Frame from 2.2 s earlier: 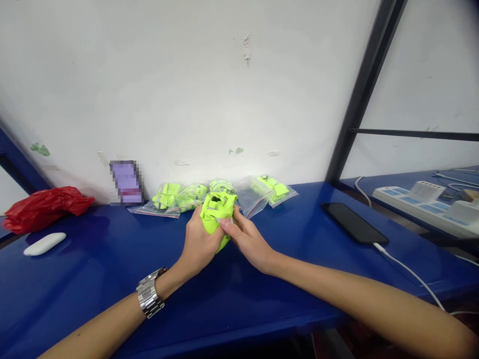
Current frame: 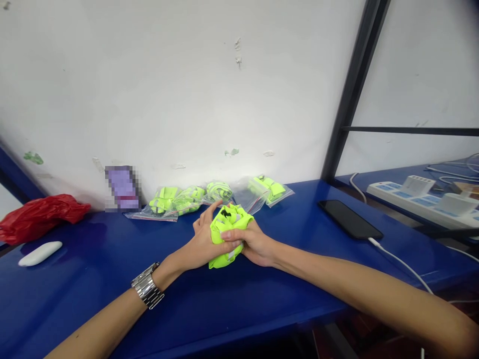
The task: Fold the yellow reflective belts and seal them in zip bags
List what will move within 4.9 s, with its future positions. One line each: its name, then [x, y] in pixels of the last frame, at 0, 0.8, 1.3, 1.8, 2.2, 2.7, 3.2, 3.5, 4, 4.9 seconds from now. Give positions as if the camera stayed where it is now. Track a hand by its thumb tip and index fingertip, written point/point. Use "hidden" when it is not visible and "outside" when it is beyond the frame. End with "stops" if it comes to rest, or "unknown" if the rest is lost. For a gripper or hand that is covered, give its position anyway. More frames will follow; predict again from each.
yellow reflective belt: [228, 229] [264, 191] [267, 187] [258, 200] [255, 202] [251, 201] [253, 199] [251, 200] [241, 208] [234, 210]
clear zip bag: [247, 196] [239, 198] [205, 251] [214, 243] [202, 232] [202, 232] [215, 224] [214, 228] [210, 236] [208, 237]
right hand: [222, 238]/[220, 218] [256, 190]/[261, 180] [260, 184]/[266, 175] [248, 196]/[254, 189] [244, 195]/[251, 189] [244, 192]/[248, 189] [245, 191]/[252, 187] [244, 192]/[252, 189] [237, 210]/[239, 205] [242, 224]/[237, 205]

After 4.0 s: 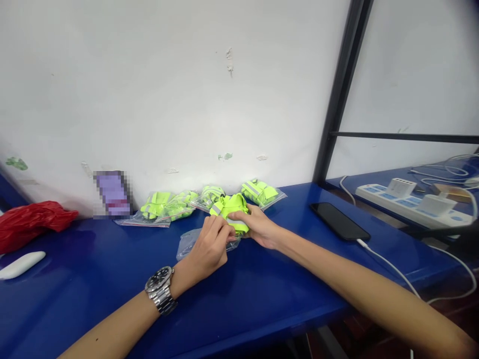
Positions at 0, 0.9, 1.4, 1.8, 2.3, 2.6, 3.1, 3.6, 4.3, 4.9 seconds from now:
yellow reflective belt: [232, 213] [225, 216] [226, 218] [225, 214] [219, 224] [222, 225] [225, 230] [223, 225] [227, 233] [228, 239]
clear zip bag: [199, 242] [197, 244] [193, 247] [207, 239] [178, 232] [181, 225] [183, 222] [187, 215] [193, 218] [205, 220]
left hand: [227, 234]/[233, 239] [211, 232]/[222, 235] [223, 239]/[231, 245] [220, 232]/[205, 200] [210, 240]/[204, 203] [213, 235]/[216, 208] [217, 235]/[235, 224] [221, 230]/[246, 231] [225, 242]/[227, 214] [236, 248]/[239, 216]
right hand: [227, 215]/[230, 210] [232, 230]/[228, 210] [229, 239]/[230, 229] [222, 235]/[228, 225] [224, 244]/[217, 234] [217, 249]/[219, 199] [224, 239]/[225, 227] [222, 240]/[222, 209] [223, 218]/[215, 217] [221, 230]/[232, 223]

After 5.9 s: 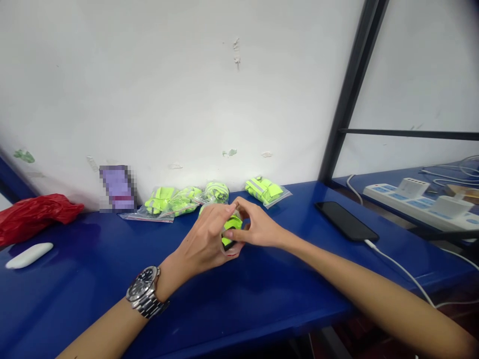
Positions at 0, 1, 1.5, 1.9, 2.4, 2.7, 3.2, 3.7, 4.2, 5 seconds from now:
yellow reflective belt: [230, 228] [224, 212] [219, 224] [221, 225] [233, 217] [223, 226] [221, 224] [222, 220] [217, 222] [218, 222]
clear zip bag: [219, 221] [224, 213] [219, 218] [221, 218] [231, 211] [223, 219] [221, 217] [222, 215] [217, 216] [218, 218]
left hand: [236, 236]/[234, 208] [197, 210]/[205, 214] [190, 191]/[197, 192] [201, 193]/[204, 200] [198, 188]/[199, 193] [199, 192]/[199, 199] [194, 188]/[197, 194] [198, 192]/[192, 194] [188, 193]/[191, 183] [194, 196]/[191, 200]
right hand: [227, 235]/[233, 220] [240, 206]/[233, 195] [235, 203]/[236, 207] [237, 205]/[249, 209] [238, 182]/[244, 190] [242, 197]/[242, 203] [240, 187]/[238, 192] [244, 185]/[245, 187] [244, 191]/[238, 184] [243, 193]/[237, 191]

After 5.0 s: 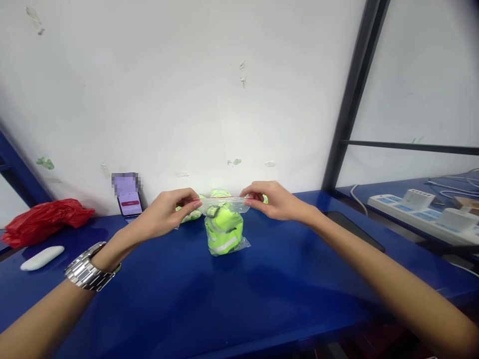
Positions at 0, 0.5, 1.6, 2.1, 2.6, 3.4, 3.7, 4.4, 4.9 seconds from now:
yellow reflective belt: [224, 229] [224, 231] [222, 232] [225, 236] [228, 235] [222, 239] [218, 238] [217, 237] [240, 195]
clear zip bag: [224, 225] [224, 227] [223, 229] [225, 232] [228, 232] [222, 236] [219, 235] [218, 235] [240, 196]
left hand: [202, 204]/[198, 208] [199, 208]/[196, 212] [209, 207]/[204, 211] [216, 208]/[213, 211] [218, 208]/[214, 212] [221, 212]/[214, 217] [219, 208]/[211, 214] [214, 207]/[209, 211] [210, 229]/[206, 230]
right hand: [247, 202]/[242, 200] [249, 202]/[250, 205] [243, 203]/[247, 208] [237, 207]/[239, 208] [236, 204]/[237, 208] [228, 210]/[233, 214] [234, 208]/[237, 211] [226, 232]/[224, 205] [254, 205]/[245, 192]

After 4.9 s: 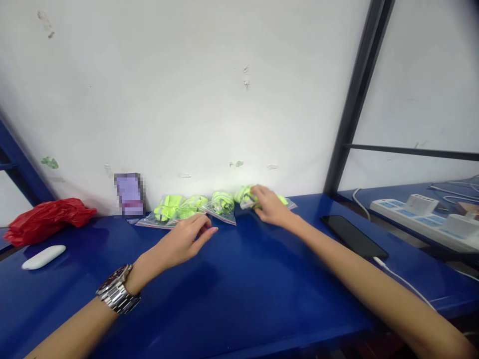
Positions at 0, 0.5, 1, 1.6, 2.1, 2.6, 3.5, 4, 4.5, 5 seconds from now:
yellow reflective belt: [278, 199] [278, 199] [279, 185] [216, 231] [217, 230] [222, 227] [230, 225] [225, 222] [216, 229] [224, 232]
clear zip bag: [284, 202] [284, 202] [280, 187] [220, 239] [219, 238] [221, 231] [229, 228] [229, 222] [219, 229] [227, 232]
left hand: [214, 231]/[210, 232] [216, 245]/[211, 247] [216, 243]/[210, 246] [224, 247]/[211, 250] [219, 246]/[214, 257] [210, 235]/[207, 247] [213, 235]/[215, 244] [199, 214]/[210, 218] [192, 214]/[189, 231] [197, 218]/[194, 233]
right hand: [257, 207]/[248, 194] [263, 221]/[248, 198] [282, 185]/[285, 187] [226, 232]/[232, 233] [226, 241]/[230, 246] [243, 233]/[245, 236] [238, 223]/[240, 211] [246, 207]/[244, 208] [232, 227]/[232, 223] [235, 226]/[234, 227]

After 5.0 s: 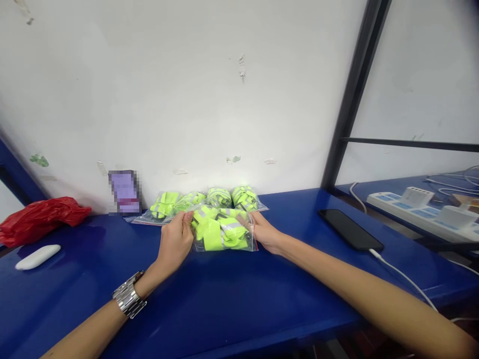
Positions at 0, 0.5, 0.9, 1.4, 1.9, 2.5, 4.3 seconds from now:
yellow reflective belt: [220, 228] [229, 216] [233, 236] [234, 238] [231, 237] [228, 238] [236, 240]
clear zip bag: [223, 228] [157, 210] [152, 192] [238, 202] [271, 193] [282, 202] [282, 202]
left hand: [193, 215]/[190, 230] [117, 195]/[124, 206] [124, 186]/[134, 195] [196, 214]/[199, 205] [213, 239]/[210, 220] [202, 223]/[203, 218] [185, 212]/[188, 212]
right hand: [231, 221]/[231, 223] [244, 210]/[244, 215] [243, 218]/[251, 219] [260, 195]/[257, 192] [291, 194]/[290, 195] [306, 208]/[291, 194] unknown

